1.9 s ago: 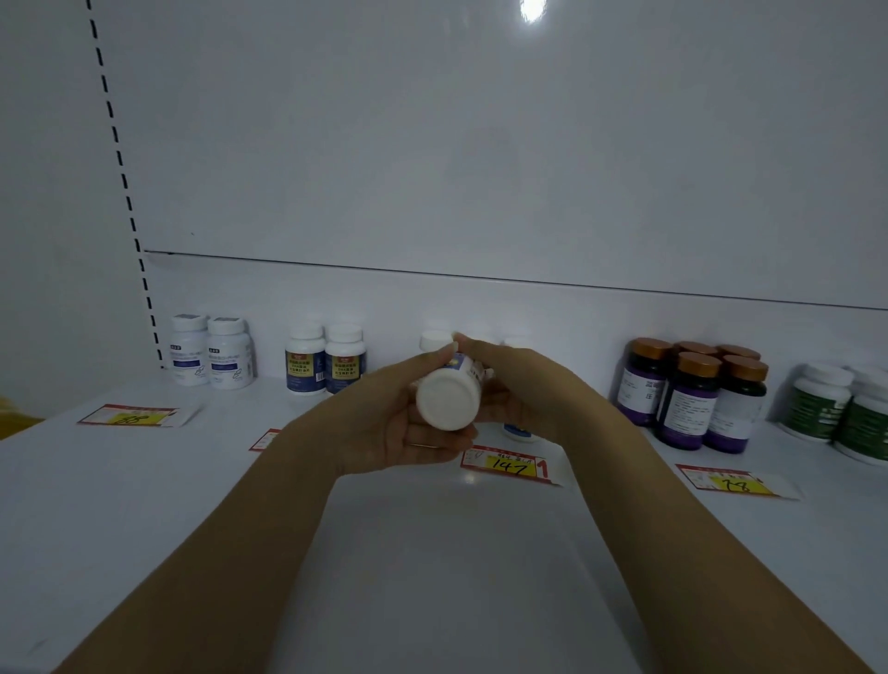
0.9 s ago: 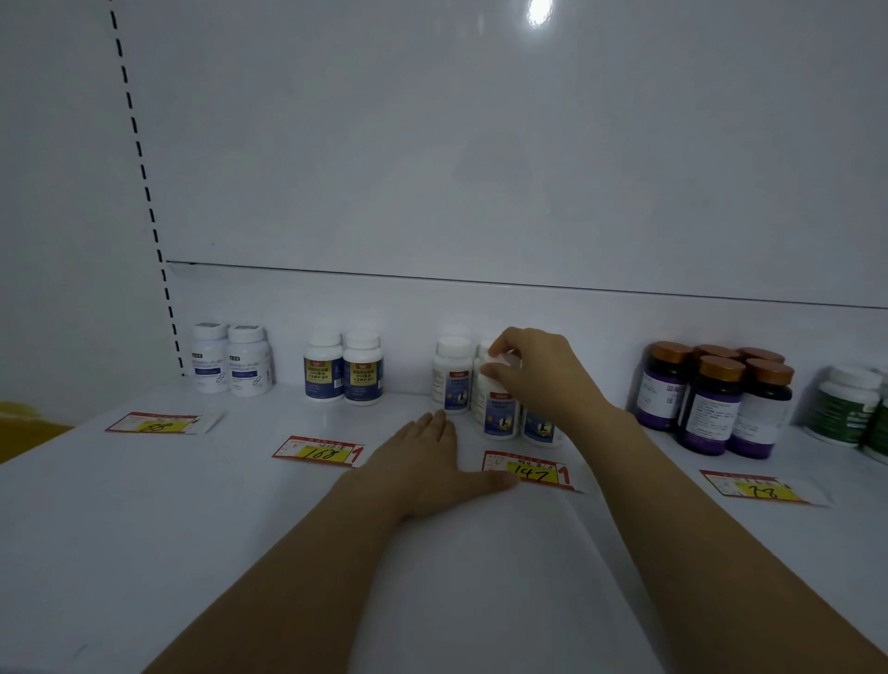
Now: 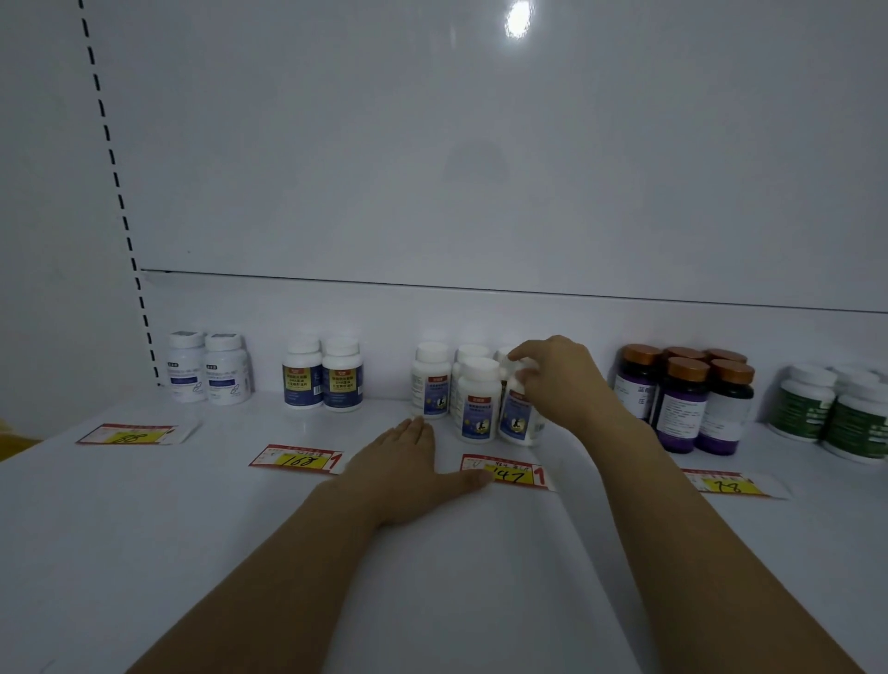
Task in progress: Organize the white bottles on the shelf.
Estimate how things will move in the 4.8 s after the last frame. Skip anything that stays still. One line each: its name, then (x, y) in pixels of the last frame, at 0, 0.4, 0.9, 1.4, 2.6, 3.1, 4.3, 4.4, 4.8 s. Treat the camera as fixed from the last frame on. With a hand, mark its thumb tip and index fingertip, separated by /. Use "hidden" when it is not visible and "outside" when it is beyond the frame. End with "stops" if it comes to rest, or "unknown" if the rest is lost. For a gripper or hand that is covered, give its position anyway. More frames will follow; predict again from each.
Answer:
white bottle with blue label: (522, 409) (479, 358) (469, 372) (471, 371) (467, 364) (471, 361) (418, 366) (410, 371) (447, 356)
left hand: (489, 470)/(429, 413) (497, 423)/(484, 380) (491, 427)/(477, 391) (498, 426)/(488, 380) (484, 408)/(464, 376) (485, 411)/(482, 382) (447, 394)/(428, 343) (440, 386)/(422, 337) (477, 409)/(466, 359)
right hand: (525, 367)/(509, 349) (490, 308)/(481, 292) (481, 323)/(467, 312) (478, 316)/(473, 309) (479, 312)/(466, 288) (487, 320)/(473, 308) (422, 391)/(417, 330) (417, 396)/(409, 332) (450, 336)/(440, 297)

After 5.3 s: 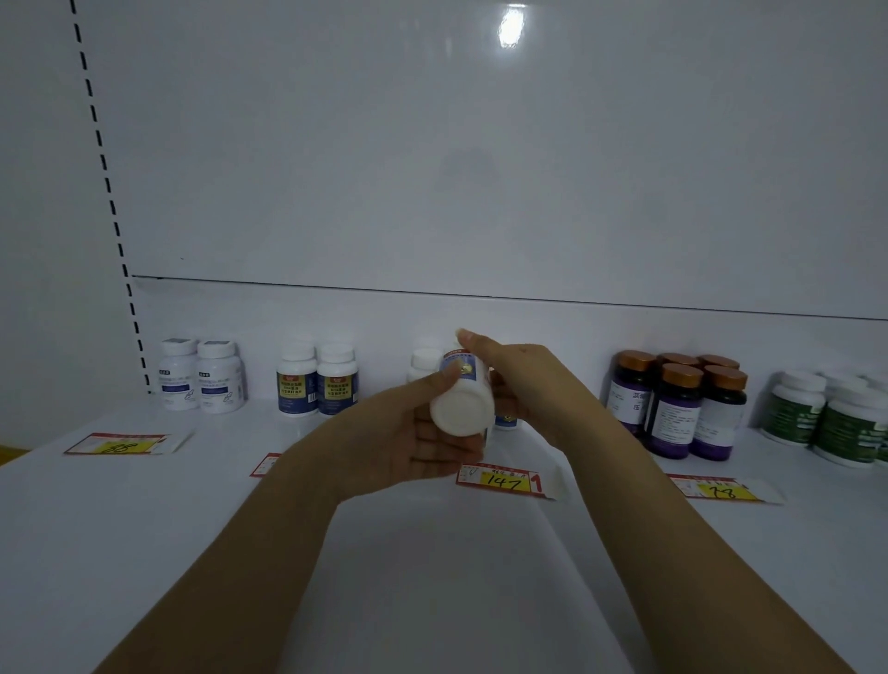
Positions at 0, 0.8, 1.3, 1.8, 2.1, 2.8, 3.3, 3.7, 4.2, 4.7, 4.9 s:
white bottle with blue label: (463, 393) (524, 316) (518, 411) (498, 434) stops
white bottle with blue label: (425, 366) (425, 366) (425, 366) (425, 366) (405, 384) (403, 364) (404, 395) (409, 401) (408, 408) (416, 410) (417, 410)
left hand: (459, 375)/(481, 411) (468, 438)/(450, 398) (445, 457)/(429, 421) (446, 458)/(428, 425) (443, 455)/(419, 419) (457, 433)/(430, 406) (447, 451)/(441, 422) (443, 457)/(444, 425) (447, 461)/(444, 425) (448, 468)/(444, 428) (451, 468)/(447, 425)
right hand: (458, 332)/(455, 369) (541, 286)/(545, 258) (512, 385)/(521, 362) (474, 322)/(476, 291) (411, 355)/(417, 344) (423, 329)/(422, 312) (429, 347)/(420, 350) (424, 347)/(416, 350) (421, 355)/(414, 356) stops

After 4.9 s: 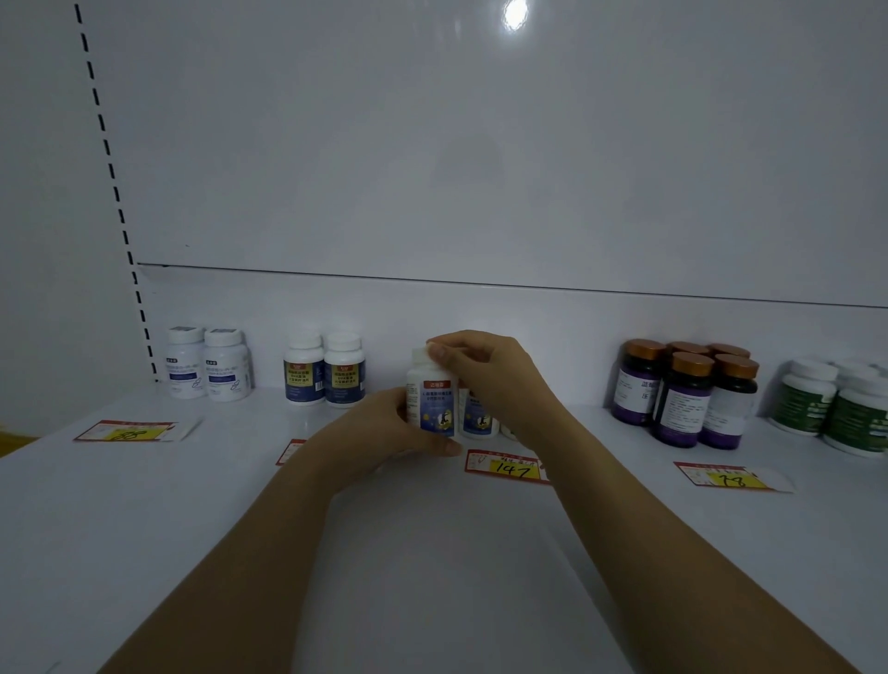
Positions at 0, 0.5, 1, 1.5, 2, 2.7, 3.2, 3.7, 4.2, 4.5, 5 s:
white bottle with blue label: (431, 395) (439, 381) (440, 380) (438, 374) (434, 383) (440, 377) (437, 378) (413, 387) (425, 377) (430, 370) (433, 366)
left hand: (460, 455)/(456, 413) (455, 443)/(458, 396) (458, 446)/(460, 399) (464, 435)/(454, 388) (456, 437)/(447, 391) (463, 431)/(456, 388) (455, 431)/(445, 385) (428, 427)/(418, 367) (433, 433)/(425, 384) (442, 415)/(431, 386) (449, 411)/(432, 375)
right hand: (435, 343)/(427, 343) (453, 328)/(437, 327) (443, 322)/(438, 333) (454, 323)/(441, 322) (437, 337)/(428, 322) (447, 333)/(442, 312) (427, 357)/(432, 315) (396, 415)/(402, 356) (415, 361)/(426, 317) (438, 326)/(439, 328) (434, 319)/(442, 344)

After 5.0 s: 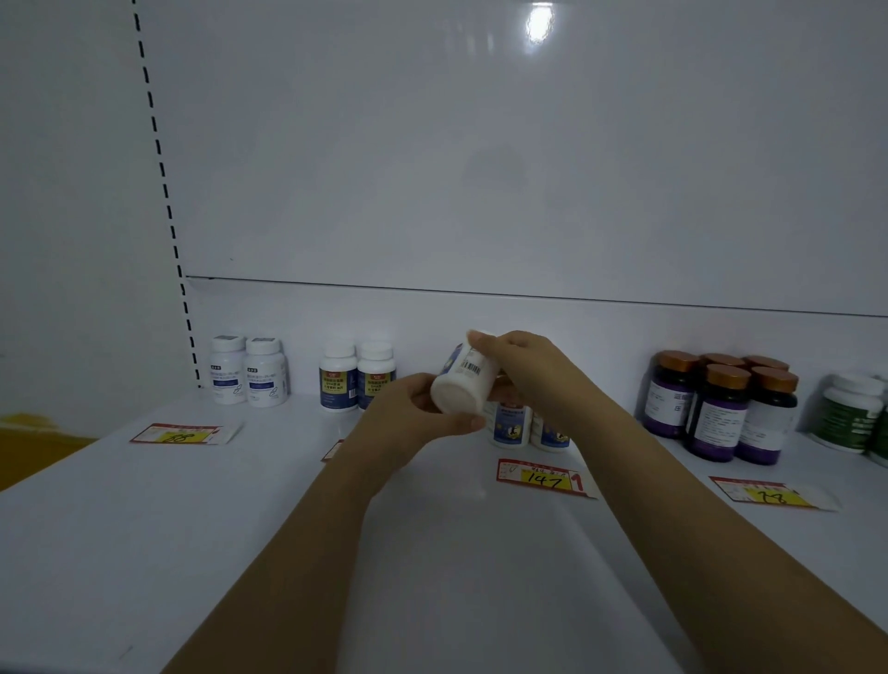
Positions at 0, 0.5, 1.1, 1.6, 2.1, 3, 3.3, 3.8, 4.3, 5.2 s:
white bottle with blue label: (466, 377) (463, 347) (459, 380) (469, 376) stops
white bottle with blue label: hidden hidden hidden (499, 361) (496, 378) (528, 308) (548, 368) (553, 381) (559, 380) (557, 387)
left hand: (482, 421)/(464, 385) (476, 432)/(467, 402) (472, 455)/(483, 437) unknown
right hand: (467, 330)/(473, 354) (462, 312)/(468, 315) (440, 368)/(467, 340) (337, 425)/(369, 419) (453, 332)/(459, 339) (523, 251)/(523, 256) (558, 299)/(543, 330) (563, 321)/(536, 330) (567, 322)/(554, 326) (567, 343)/(541, 329)

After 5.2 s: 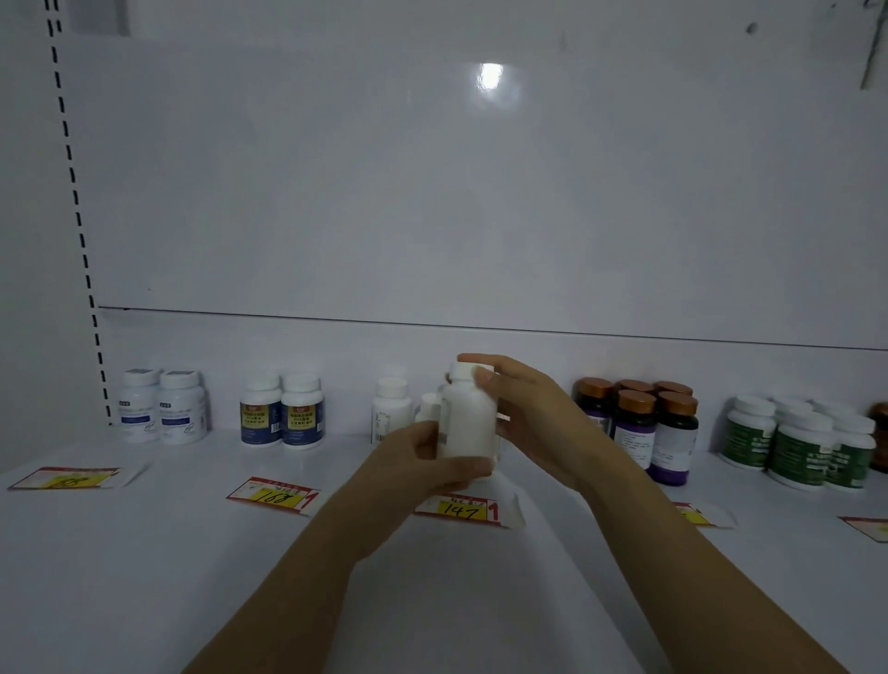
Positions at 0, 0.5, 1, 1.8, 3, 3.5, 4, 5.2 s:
white bottle with blue label: (468, 416) (468, 416) (466, 417) (435, 394) (463, 406) (460, 421) (445, 377) (425, 383)
left hand: (492, 466)/(475, 433) (490, 473)/(475, 431) (488, 468)/(477, 436) (452, 433)/(433, 379) (479, 462)/(464, 405) (480, 474)/(457, 413) (453, 436)/(443, 393) (412, 483)/(401, 454)
right hand: (474, 372)/(453, 359) (476, 367)/(457, 354) (476, 377)/(452, 363) (421, 419)/(427, 354) (461, 373)/(456, 342) (457, 377)/(451, 360) (440, 325)/(441, 332) (417, 358)/(424, 347)

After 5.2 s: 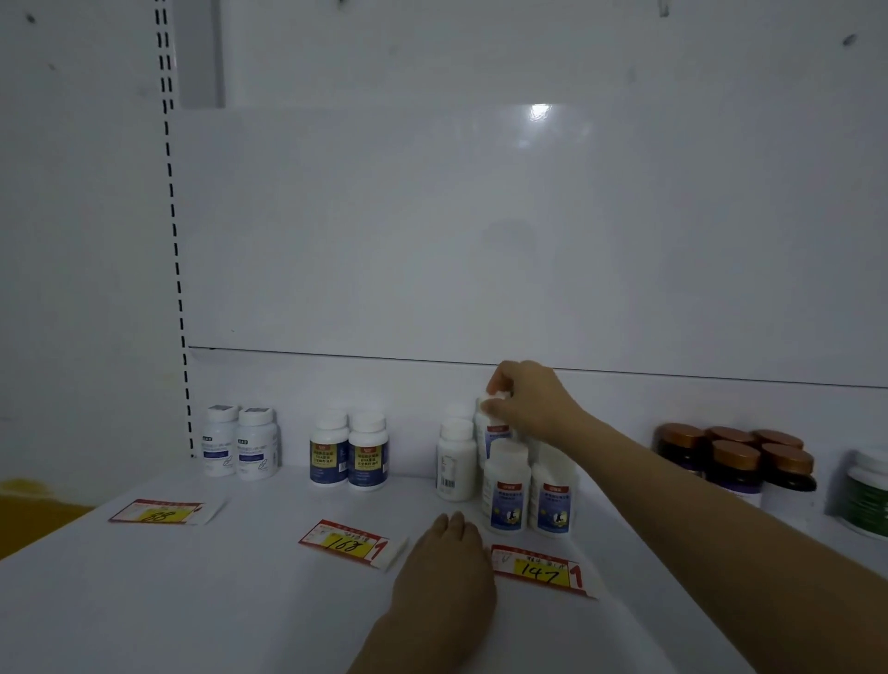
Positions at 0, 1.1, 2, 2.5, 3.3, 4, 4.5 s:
white bottle with blue label: hidden (564, 368) (541, 473) (544, 471) (552, 463) (546, 470) (548, 471)
left hand: (482, 537)/(468, 501) (498, 515)/(484, 487) (574, 539)/(551, 500) (579, 531)/(561, 480) (588, 526)/(559, 477) (576, 535)/(538, 481) (576, 531)/(551, 487)
right hand: (485, 400)/(491, 388) (556, 325)/(552, 316) (554, 415)/(531, 415) (548, 409)/(545, 405) (566, 412)/(542, 410) (553, 423)/(539, 392) (557, 426)/(542, 408)

